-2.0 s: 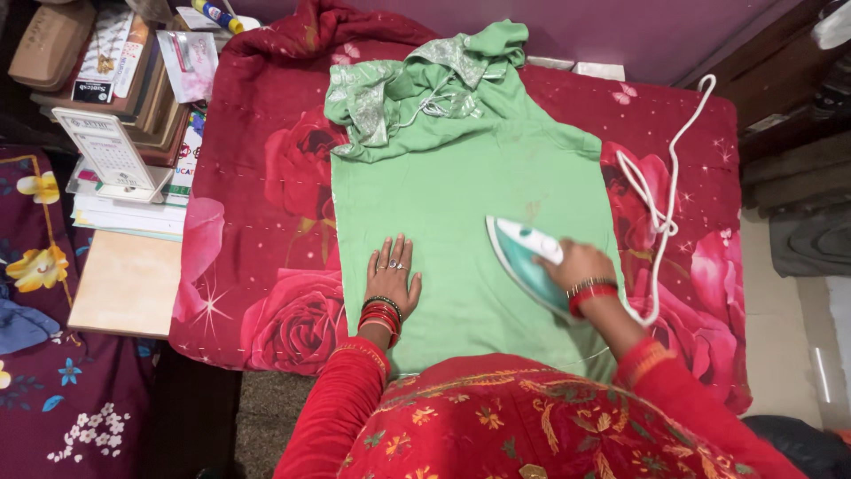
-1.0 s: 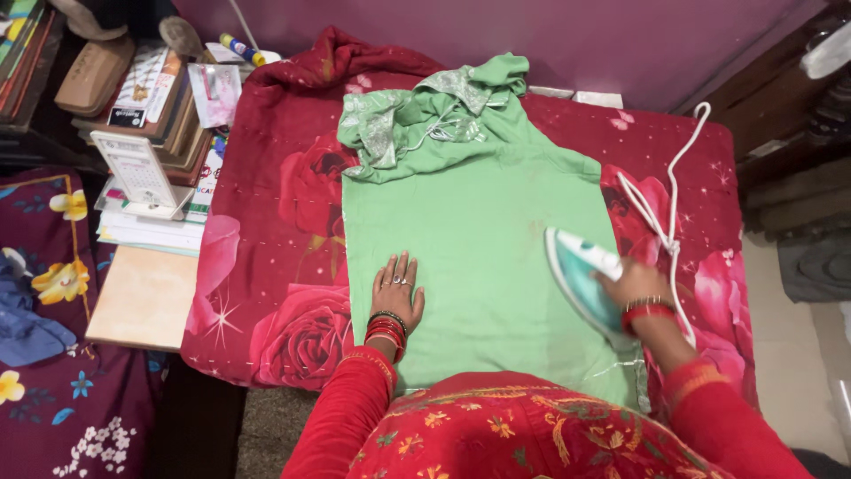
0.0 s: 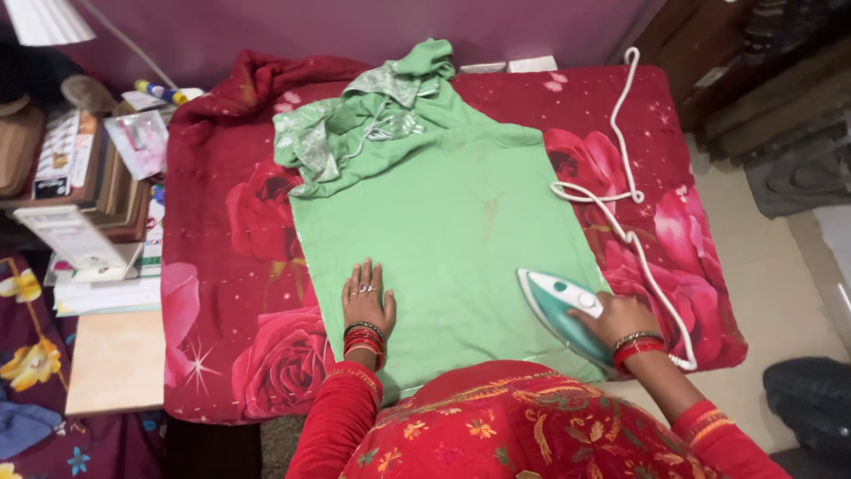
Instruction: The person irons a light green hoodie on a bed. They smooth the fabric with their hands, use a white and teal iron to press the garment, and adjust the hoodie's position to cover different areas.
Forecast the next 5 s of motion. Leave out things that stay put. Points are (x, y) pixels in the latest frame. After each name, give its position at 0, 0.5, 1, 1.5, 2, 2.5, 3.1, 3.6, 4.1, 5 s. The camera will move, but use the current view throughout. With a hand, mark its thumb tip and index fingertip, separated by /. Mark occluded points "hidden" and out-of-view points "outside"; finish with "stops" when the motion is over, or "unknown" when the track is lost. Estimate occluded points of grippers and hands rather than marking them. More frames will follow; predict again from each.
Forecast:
white and teal iron: (569, 314) (610, 222) (662, 192) (658, 210) stops
light green hoodie: (439, 224) (439, 224) (439, 224) (439, 224) (439, 224) (439, 224) (437, 237) (433, 239) (451, 293) (446, 311)
left hand: (388, 292)/(375, 263) (390, 290)/(376, 262) (392, 289)/(379, 261) (389, 288)/(376, 260) (389, 288)/(376, 260) (391, 290)/(378, 262) (346, 355)/(313, 351) (331, 376)/(331, 371) (356, 468)/(357, 467) (376, 423)/(364, 404)
right hand: (568, 310)/(595, 305) (604, 216)/(634, 214) (650, 221)/(664, 213) (638, 239)/(655, 230) (644, 240)/(658, 230) (645, 272)/(682, 266) (588, 308)/(593, 301) (594, 319)/(590, 323) (628, 416)/(627, 416) (560, 379)/(560, 370)

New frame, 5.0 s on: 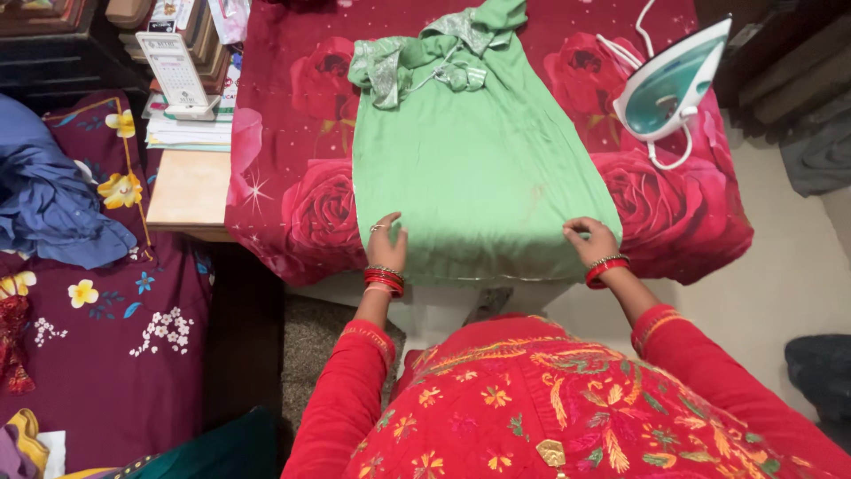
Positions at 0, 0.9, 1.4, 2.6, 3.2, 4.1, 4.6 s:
white and teal iron: (670, 85) (670, 85) (670, 85) (670, 85) (670, 85) (668, 95) (579, 99)
light green hoodie: (476, 180) (472, 163) (478, 142) (482, 119) (477, 109) (464, 124) (454, 138)
left hand: (402, 231)/(395, 215) (414, 189)/(394, 163) (389, 53)/(385, 75) (382, 14)/(373, 16) (360, 101)/(350, 99) (353, 228)/(343, 230) (331, 246)/(328, 251)
right hand: (566, 231)/(568, 227) (573, 96)/(582, 82) (531, 30)/(539, 34) (565, 22)/(576, 14) (530, 144)/(549, 114) (653, 143)/(672, 137) (597, 108)/(600, 115)

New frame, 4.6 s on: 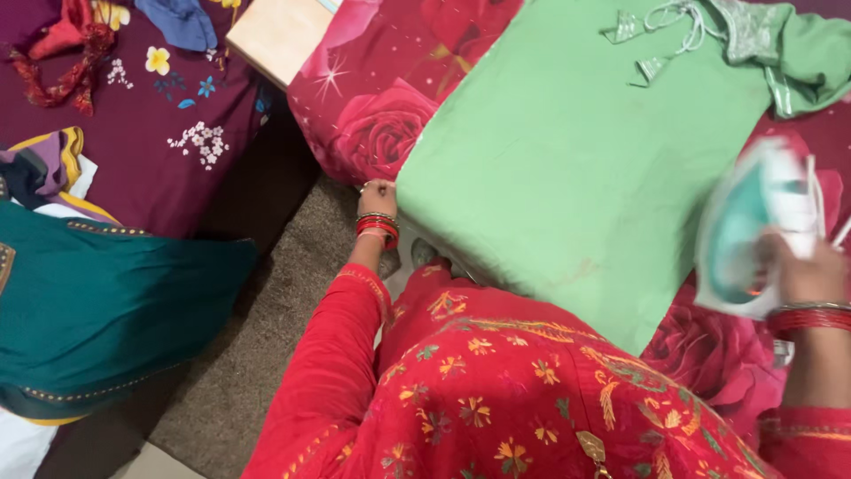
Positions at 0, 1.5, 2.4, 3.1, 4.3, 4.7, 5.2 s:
white and teal iron: (758, 229) (447, 118) (495, 59) (566, 176) (543, 29) (553, 128) (677, 181)
light green hoodie: (585, 160) (608, 144) stops
left hand: (393, 183)/(388, 184) (434, 216)/(402, 147) (428, 207)/(398, 142) (495, 141)/(493, 99) (488, 132)/(484, 87) (489, 126)/(487, 80) (560, 150)/(561, 106)
right hand: (766, 244)/(761, 250) (453, 111)/(481, 112) (493, 44)/(517, 42) (572, 178)/(594, 182) (547, 29)/(573, 28) (558, 140)/(580, 137) (676, 198)/(703, 210)

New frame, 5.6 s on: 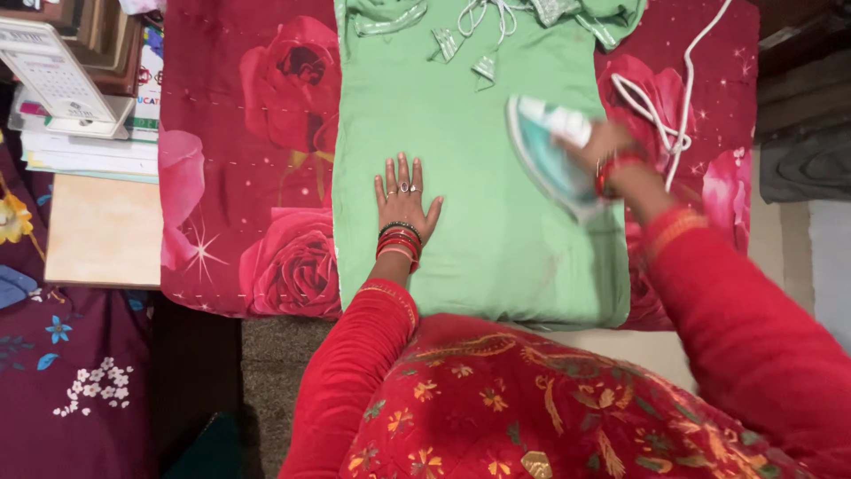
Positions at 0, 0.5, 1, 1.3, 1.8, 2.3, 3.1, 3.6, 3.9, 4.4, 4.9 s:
white and teal iron: (557, 154) (588, 238) (593, 218) (577, 259) (613, 134) (555, 204) (544, 238) (523, 115) (514, 166) (456, 167) (431, 196)
left hand: (437, 195)/(412, 155) (440, 189)/(416, 151) (436, 186)/(416, 149) (439, 189)/(418, 151) (439, 190)/(421, 153) (439, 194)/(421, 157) (436, 187)/(420, 151) (436, 191)/(419, 154) (381, 216)/(349, 181) (343, 240)/(308, 209) (337, 240)/(304, 210)
right hand: (557, 146)/(580, 144) (595, 236)/(626, 235) (603, 217)/(620, 214) (587, 263)/(614, 258) (612, 124)/(643, 132) (563, 205)/(592, 198) (549, 234)/(571, 231) (517, 99)/(544, 96) (507, 155)/(532, 147) (450, 158)/(478, 145) (429, 193)/(450, 175)

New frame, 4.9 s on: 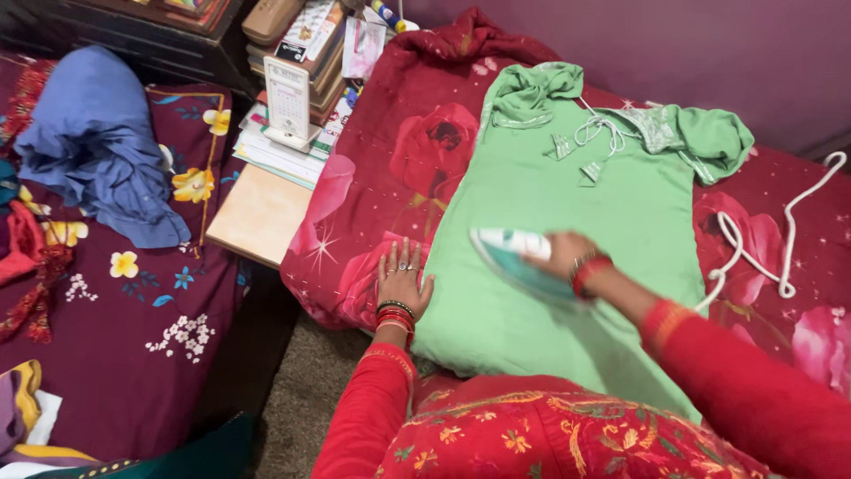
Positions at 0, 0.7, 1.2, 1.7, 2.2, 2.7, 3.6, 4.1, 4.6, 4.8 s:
white and teal iron: (524, 262) (487, 208) (553, 320) (591, 246) (679, 359) (619, 340) (653, 308) (645, 303) (650, 302) (657, 302)
left hand: (430, 276)/(414, 243) (424, 276)/(400, 243) (421, 277)/(408, 250) (433, 279)/(418, 250) (442, 298)/(425, 263) (489, 292)/(474, 251) (517, 312)/(512, 272) (515, 312)/(511, 272) (514, 317)/(509, 275) (491, 293)/(478, 252)
right hand: (524, 258)/(544, 251) (474, 197)/(498, 196) (556, 319)/(581, 311) (591, 235)/(615, 238) (693, 354)/(721, 361) (634, 335)/(654, 336) (665, 297)/(689, 304) (654, 291)/(678, 296) (660, 288)/(688, 293) (668, 285)/(695, 284)

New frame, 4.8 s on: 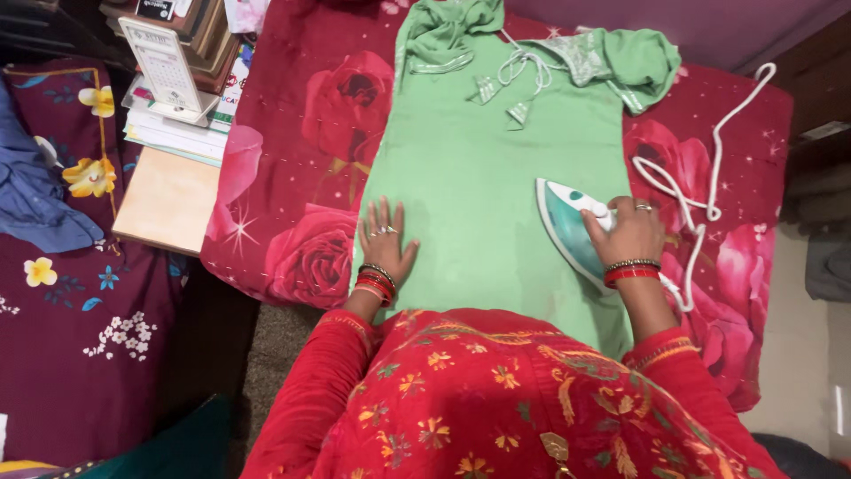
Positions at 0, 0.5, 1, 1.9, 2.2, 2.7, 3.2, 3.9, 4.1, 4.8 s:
white and teal iron: (580, 232) (596, 221) (596, 221) (542, 220) (494, 221) (504, 223) (492, 202) (542, 247) (587, 252) (528, 227)
light green hoodie: (497, 200) (496, 199) (496, 191) (495, 232) (501, 231) (501, 224) (490, 214) (499, 243) (503, 245) (490, 237)
left hand: (416, 244)/(396, 203) (377, 197)/(366, 187) (379, 206)/(383, 203) (388, 310)/(379, 300) (386, 249)/(369, 254) (419, 93)/(419, 81) (290, 66)/(261, 66) (405, 202)/(404, 198) (391, 191)/(396, 190) (416, 66)/(402, 76)
right hand: (582, 213)/(609, 208) (485, 191)/(497, 187) (479, 168)/(494, 144) (545, 211)/(572, 214) (494, 217)/(520, 214) (504, 218)/(530, 226) (494, 193)/(515, 200) (546, 240)/(568, 239) (595, 243)/(621, 246) (538, 223)/(559, 225)

